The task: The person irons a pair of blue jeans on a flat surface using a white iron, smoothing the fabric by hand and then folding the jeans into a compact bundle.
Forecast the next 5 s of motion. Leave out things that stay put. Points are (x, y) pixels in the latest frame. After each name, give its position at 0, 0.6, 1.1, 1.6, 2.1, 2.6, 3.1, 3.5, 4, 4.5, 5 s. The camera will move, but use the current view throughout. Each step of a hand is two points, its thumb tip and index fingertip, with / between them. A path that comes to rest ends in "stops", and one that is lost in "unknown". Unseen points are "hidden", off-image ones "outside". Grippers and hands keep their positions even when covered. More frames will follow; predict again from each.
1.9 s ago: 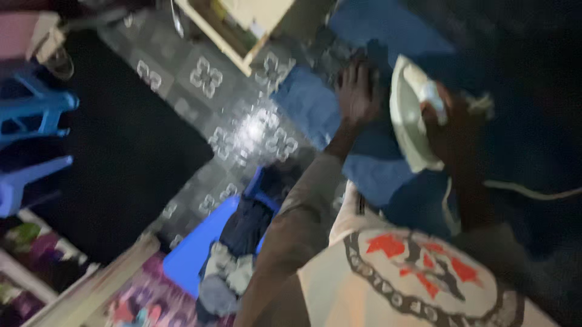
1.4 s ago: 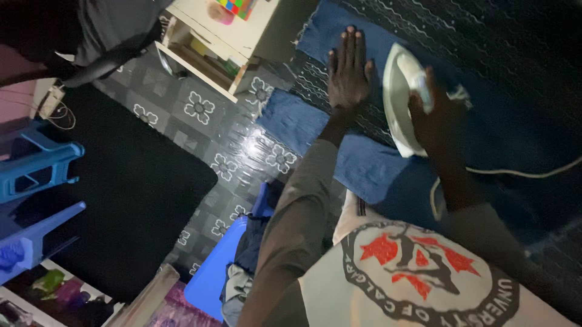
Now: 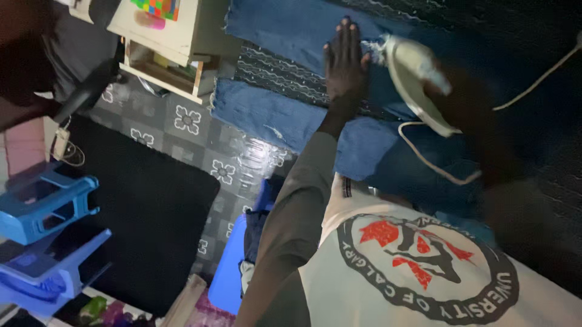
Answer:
white clothes iron: (420, 84) (429, 94) (456, 56) (457, 59) (476, 38) (455, 47) (450, 47) (448, 39) (539, 47) (481, 68) (488, 63)
ripped blue jeans: (391, 118) (391, 118) (401, 101) (403, 94) (405, 95) (407, 100) (407, 100) (407, 100) (407, 100) (407, 100) (418, 101)
left hand: (367, 55)/(352, 28) (362, 40)/(346, 16) (390, 78)/(381, 83) (384, 85)/(380, 89) (385, 91)/(382, 93) (392, 58)/(379, 49) (386, 47)/(372, 31) (387, 46)/(370, 30) (381, 39)/(367, 20) (411, 49)/(394, 28) (451, 103)/(423, 101)
right hand: (429, 83)/(441, 64) (429, 101)/(428, 74) (462, 45)/(463, 21) (459, 59)/(458, 42) (477, 33)/(478, 11) (454, 47)/(457, 21) (456, 50)/(460, 29) (462, 42)/(461, 17) (533, 51)/(544, 22) (483, 75)/(479, 51) (486, 64)/(488, 36)

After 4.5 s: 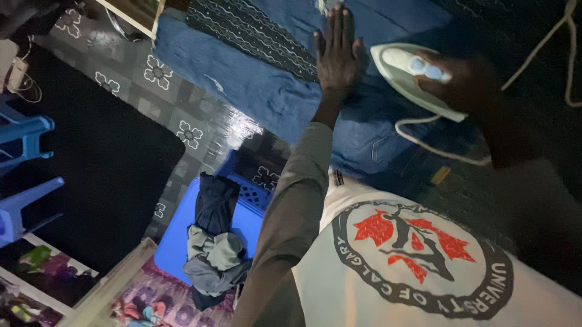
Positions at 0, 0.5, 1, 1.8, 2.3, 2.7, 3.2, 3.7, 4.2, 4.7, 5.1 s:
white clothes iron: (416, 76) (421, 74) (404, 88) (380, 90) (383, 81) (436, 123) (455, 119) (433, 105) (433, 104) (425, 125) (418, 111)
ripped blue jeans: (359, 102) (363, 99) (359, 103) (353, 106) (354, 112) (358, 117) (356, 111) (357, 104) (358, 105) (357, 109) (353, 111)
left hand: (358, 42)/(345, 15) (384, 107)/(361, 99) (369, 113)/(361, 116) (356, 117)/(353, 117) (356, 127)/(355, 125) (352, 127)/(350, 126) (412, 178)/(402, 153) (397, 182)/(400, 158) (396, 188)/(394, 177) (388, 152)/(385, 140) (382, 156)/(380, 153)
right hand: (416, 84)/(417, 58) (418, 72)/(426, 44) (402, 86)/(403, 62) (382, 95)/(385, 70) (384, 78)/(389, 54) (431, 127)/(438, 103) (448, 116)/(462, 91) (423, 100)/(433, 75) (425, 95)/(437, 73) (414, 114)/(426, 94) (410, 100)/(422, 82)

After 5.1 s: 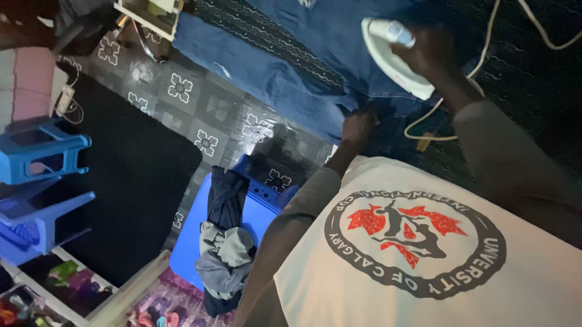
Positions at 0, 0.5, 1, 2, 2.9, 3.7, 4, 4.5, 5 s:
white clothes iron: (395, 55) (383, 66) (392, 39) (562, 34) outside outside outside hidden hidden
ripped blue jeans: (347, 84) (348, 87) (351, 90) (342, 73) (344, 67) (352, 59) (330, 50) (282, 128) (167, 288)
left hand: (378, 119)/(375, 117) (381, 122)/(376, 119) (382, 123)/(378, 124) (388, 168)/(397, 129) (386, 153)/(390, 139) (374, 110)/(375, 91) (344, 97)/(340, 78) (165, 230)/(144, 224) outside
right hand: (389, 50)/(399, 31) (385, 70)/(394, 48) (399, 39)/(412, 21) (538, 56)/(569, 41) (530, 68)/(543, 61) (442, 90)/(467, 70) (440, 62)/(458, 42) (418, 14)/(440, 1) (258, 114)/(276, 86)

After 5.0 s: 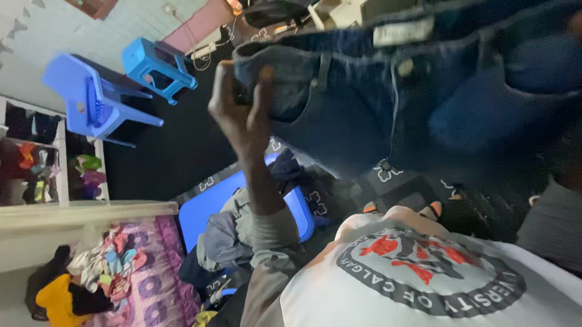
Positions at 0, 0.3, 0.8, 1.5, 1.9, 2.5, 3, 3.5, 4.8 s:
ripped blue jeans: (396, 95) (360, 112) (335, 109) (307, 148) (308, 153) (313, 143) (326, 144) (329, 146) (338, 152)
left hand: (266, 81)/(256, 77) (264, 99)/(255, 98) (327, 129)/(312, 123) (257, 144)/(256, 144) (280, 171)/(282, 163) (279, 147)/(278, 134) (297, 156)/(291, 141) (296, 153)/(295, 148) (307, 174)/(316, 164)
right hand: (520, 58)/(534, 56) (460, 69)/(478, 64) (334, 113)/(346, 109) (329, 141)/(316, 126) (333, 144)/(315, 132) (350, 137)/(335, 128) (350, 137)/(340, 121) (358, 143)/(342, 123) (356, 136)/(344, 127)

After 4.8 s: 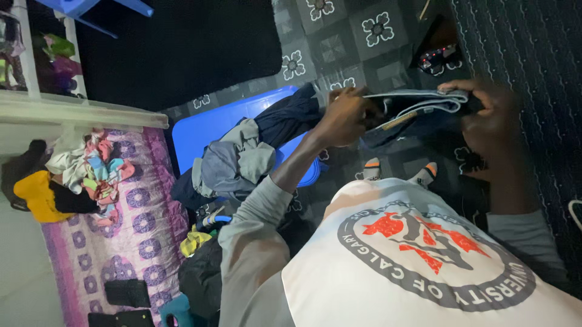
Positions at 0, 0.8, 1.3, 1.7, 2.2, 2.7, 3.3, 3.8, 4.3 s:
ripped blue jeans: (414, 114) (408, 115) (426, 111) (426, 107) (424, 113) (426, 112) (411, 114) (404, 103) (439, 78)
left hand: (359, 129)/(373, 119) (359, 119)/(359, 116) (375, 123)/(392, 116) (381, 123)/(399, 111) (383, 125)/(386, 119) (379, 114)/(392, 106) (358, 96)/(369, 102) (374, 94)/(369, 81) (431, 96)/(425, 66)
right hand: (451, 100)/(444, 85) (459, 106)/(437, 86) (463, 97)/(454, 86) (458, 96)/(454, 85) (454, 106)/(446, 91) (465, 109)/(457, 84) (454, 114)/(453, 88) (422, 109)/(435, 86) (442, 96)/(443, 78)

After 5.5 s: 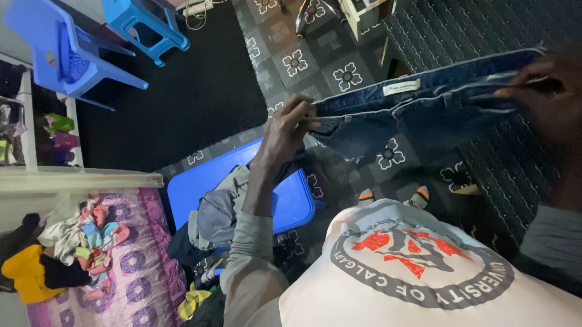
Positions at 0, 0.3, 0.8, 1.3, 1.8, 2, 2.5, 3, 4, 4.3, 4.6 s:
ripped blue jeans: (418, 114) (407, 117) (408, 127) (414, 104) (384, 99) (375, 103) (390, 134) (393, 132) (405, 134) (429, 128) (462, 105)
left hand: (314, 123)/(316, 113) (314, 118)/(311, 113) (309, 118)/(301, 116) (329, 113)/(323, 116) (397, 123)/(389, 124) (394, 126)/(385, 127) (374, 136)/(357, 94) (395, 135)/(392, 97) (366, 158)/(386, 155) (359, 139)/(371, 136) (358, 114)/(366, 111)
right hand: (500, 92)/(517, 89) (513, 86)/(524, 99) (491, 110)/(505, 110) (490, 75)/(504, 79) (403, 113)/(416, 116) (398, 155)/(405, 120) (422, 136)/(434, 122) (395, 146)/(401, 98) (404, 112)/(418, 109) (451, 93)/(469, 94) (510, 69)/(534, 76)

